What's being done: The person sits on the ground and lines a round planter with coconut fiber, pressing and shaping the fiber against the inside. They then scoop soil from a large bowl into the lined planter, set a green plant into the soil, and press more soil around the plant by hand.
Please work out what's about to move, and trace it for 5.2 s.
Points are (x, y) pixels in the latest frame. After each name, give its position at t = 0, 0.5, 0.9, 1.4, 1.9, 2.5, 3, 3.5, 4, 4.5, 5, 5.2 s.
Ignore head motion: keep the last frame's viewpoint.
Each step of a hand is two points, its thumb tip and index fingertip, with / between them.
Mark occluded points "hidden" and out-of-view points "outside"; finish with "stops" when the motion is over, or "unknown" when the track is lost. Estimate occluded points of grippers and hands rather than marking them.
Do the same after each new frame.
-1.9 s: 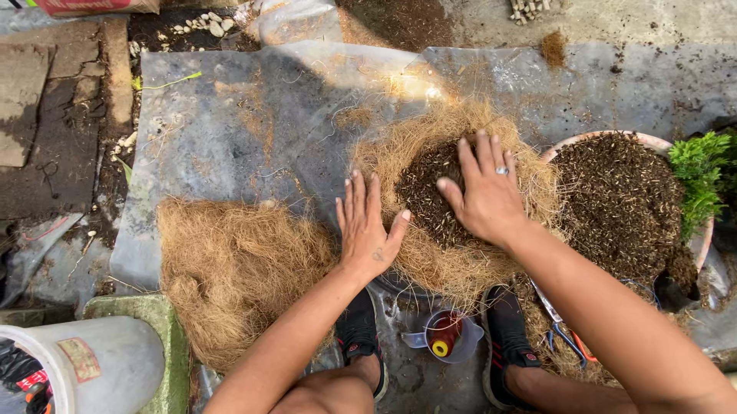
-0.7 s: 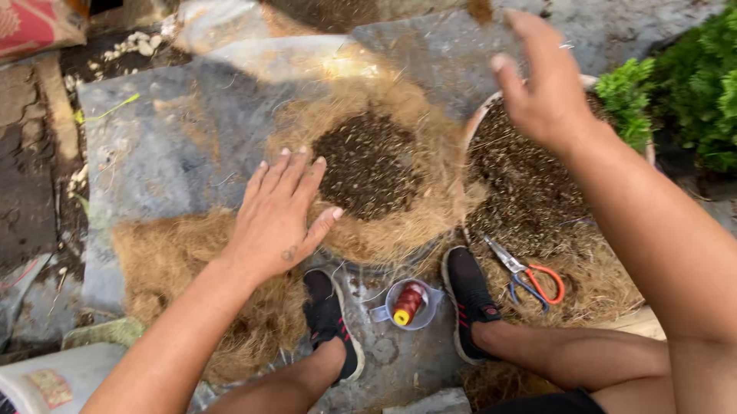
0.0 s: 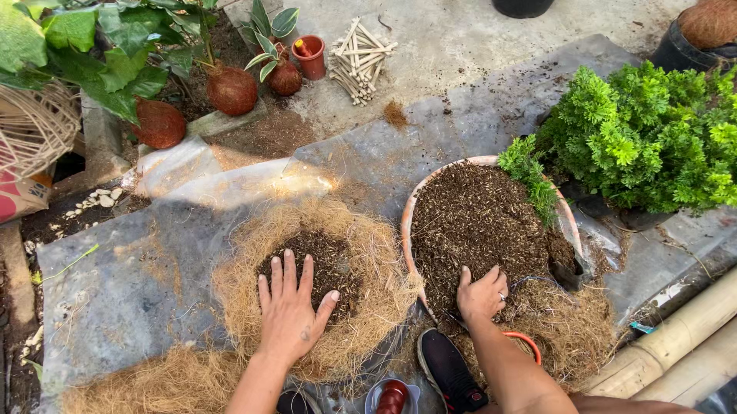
dark red thread spool with yellow core: (391, 399) (391, 399) (391, 399) (391, 399) (391, 399) (391, 399) (391, 399) (391, 399) (394, 395) (396, 391) (394, 392) (405, 388)
left hand: (335, 291)/(305, 254) (274, 288)/(245, 265) (320, 305)/(294, 276) (335, 312)/(284, 280) (331, 309)/(286, 277) (300, 314)/(269, 285) (299, 314)/(272, 286) (287, 326)/(253, 301) outside (402, 408)/(385, 404) (387, 408)/(384, 380) (379, 403)/(363, 370)
right hand: (464, 262)/(503, 259) (519, 231)/(526, 232) (374, 237)/(370, 212) (308, 293)/(293, 260) (340, 280)/(333, 239) (328, 331)/(306, 295) (301, 303)/(293, 258) (336, 281)/(335, 236) (381, 221)/(368, 207) (444, 265)/(450, 249) (414, 400)/(403, 368) (421, 403)/(411, 365)

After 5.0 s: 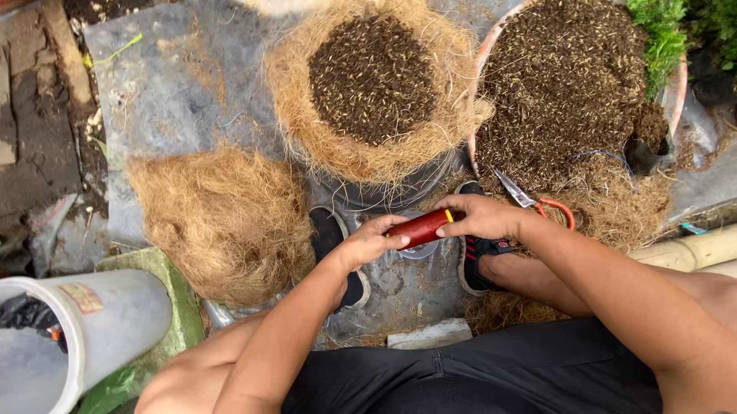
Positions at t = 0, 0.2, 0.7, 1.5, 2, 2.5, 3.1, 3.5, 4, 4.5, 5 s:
left hand: (409, 239)/(410, 221) (401, 237)/(391, 210) (385, 232)/(379, 215) (389, 245)/(384, 234) (387, 231)/(385, 230) (414, 243)/(399, 219) (416, 256)/(407, 232) (399, 251)/(400, 221) (398, 239)/(396, 218) (381, 256)/(390, 245) (369, 277)/(382, 248)
right hand: (439, 235)/(433, 212) (444, 240)/(440, 211) (428, 244)/(419, 225) (416, 242)/(408, 231) (418, 237)/(416, 206) (422, 208)/(420, 211) (436, 215)/(449, 197) (447, 221)/(446, 204) (414, 239)/(409, 234) (468, 210)/(463, 205) (656, 76)/(683, 47)

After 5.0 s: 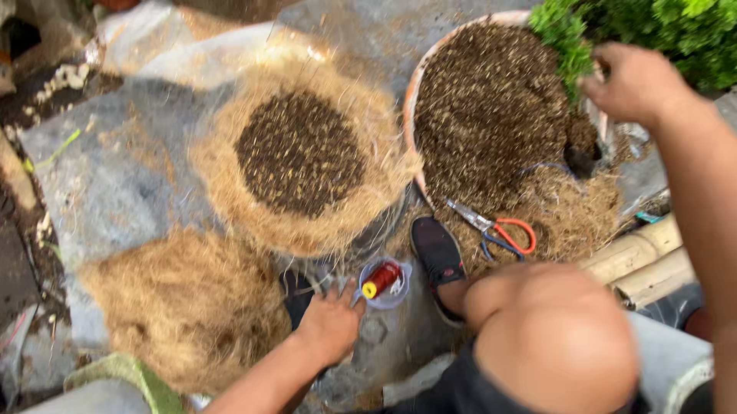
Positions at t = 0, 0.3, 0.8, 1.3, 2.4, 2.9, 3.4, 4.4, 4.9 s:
leafy green plant with root ball: (568, 48) (568, 48) (571, 65) (667, 33) (458, 44) (445, 39) (429, 73) (459, 89) (482, 75)
black plastic nursery bag: (582, 159) (579, 160) (578, 165) (606, 141) (563, 79) (561, 105) (552, 71) (570, 55) outside
left hand: (349, 332)/(358, 298) (339, 350)/(348, 319) (378, 330)/(385, 316) (469, 270)/(473, 235) (516, 48)/(542, 45) (528, 76)/(528, 63) (501, 54)/(524, 52) (510, 54)/(554, 39) (521, 61)/(545, 57)
right hand: (574, 89)/(592, 58) (568, 135)/(621, 121) (569, 145)/(588, 135) (618, 122)/(623, 114) (604, 112)/(593, 81) (564, 100)/(575, 85) (569, 90)/(591, 61) (620, 27)/(632, 12) outside

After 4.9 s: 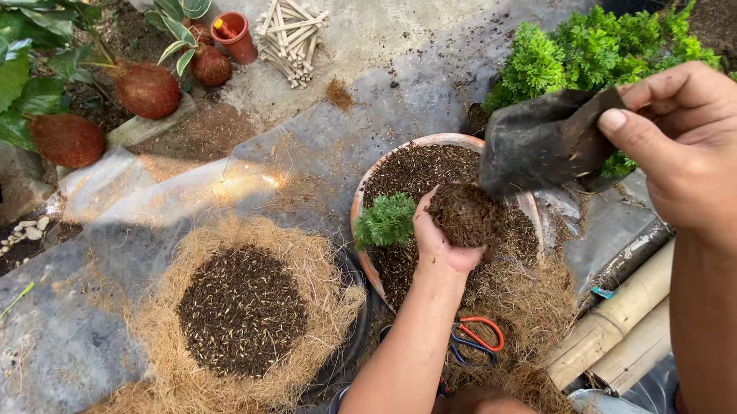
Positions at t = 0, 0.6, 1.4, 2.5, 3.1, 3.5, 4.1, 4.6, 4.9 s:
leafy green plant with root ball: (397, 221) (382, 214) (390, 222) (223, 200) (61, 298) (85, 298) (211, 218) (260, 198) (299, 210)
black plastic nursery bag: (547, 143) (660, 221) (597, 260) (541, 259) stops
left hand: (440, 186)/(458, 182) (418, 186)/(436, 178) (431, 199)/(446, 197) (345, 185)/(351, 182) (217, 267)/(227, 279) (228, 270)/(236, 275) (269, 272)/(265, 277) (283, 278)/(271, 268) (281, 278)/(234, 246)
right hand: (626, 119)/(641, 116) (688, 180)/(667, 176) (638, 262)/(629, 258) (416, 196)/(390, 182) (269, 259)/(254, 259) (267, 257)/(256, 263) (287, 259)/(276, 266) (265, 291)/(263, 276) (261, 279)/(253, 267)

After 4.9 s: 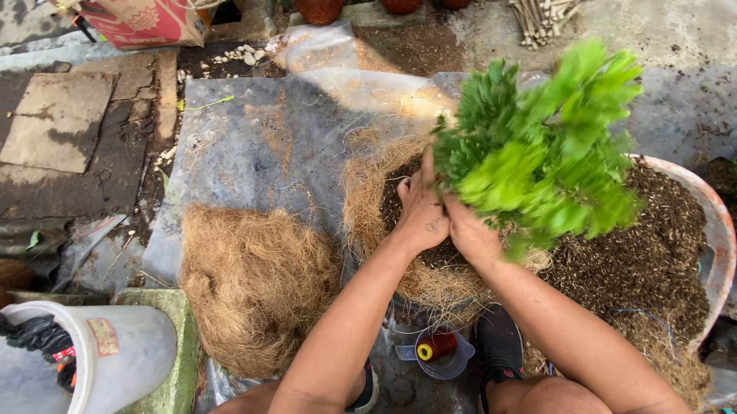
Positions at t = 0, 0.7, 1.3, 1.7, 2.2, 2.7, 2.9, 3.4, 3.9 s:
leafy green plant with root ball: (518, 155) (542, 120) (539, 119) (479, 151) (516, 150) (441, 104) (449, 109) (410, 126) (407, 131)
left hand: (452, 205)/(436, 154) (410, 190)/(418, 182) (417, 222)/(416, 169) (456, 240)/(434, 166) (452, 222)/(426, 165) (435, 208)/(432, 189) (431, 208)/(431, 192) (432, 206)/(422, 200) (430, 208)/(423, 201)
right hand: (441, 195)/(439, 181) (442, 188)/(445, 190) (437, 195)/(439, 188) (440, 207)/(436, 189) (435, 197)/(431, 195) (426, 189)/(425, 183) (424, 196)/(422, 191) (464, 210)/(463, 173) (443, 210)/(445, 199)

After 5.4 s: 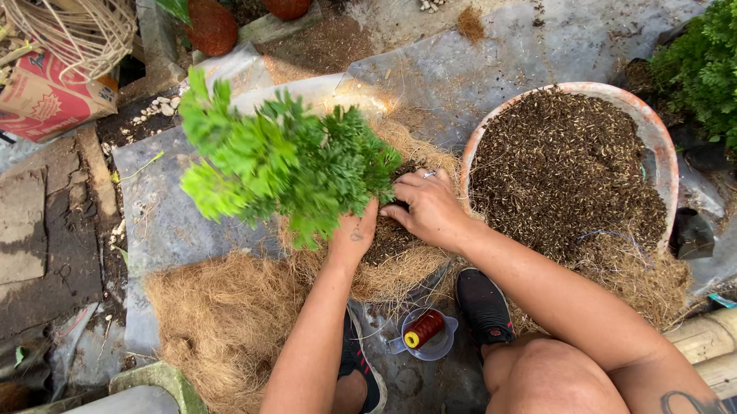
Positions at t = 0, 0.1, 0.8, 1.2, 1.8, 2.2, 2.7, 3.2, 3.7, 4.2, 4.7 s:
leafy green plant with root ball: (299, 163) (298, 156) (259, 182) (264, 176) (240, 185) (259, 189) (311, 140) (346, 135) (388, 107) (338, 124) (308, 118)
left hand: (371, 208)/(370, 202) (371, 208)/(369, 204) (358, 194)/(359, 200) (358, 199)/(359, 221) (357, 200)/(356, 202) (361, 210)/(362, 213) (375, 199)/(374, 202) (390, 210)/(385, 200) (390, 196)/(384, 172) (383, 214)/(379, 173) (361, 212)/(358, 198)
right hand: (386, 215)/(393, 198) (383, 214)/(389, 198) (568, 152)/(627, 147) (544, 180)/(589, 151) (516, 168)/(553, 130) (524, 190)/(538, 158) (537, 129)/(544, 118) (390, 179)/(384, 164) (404, 169)/(391, 157) (373, 197)/(369, 186) (360, 199)/(361, 190)

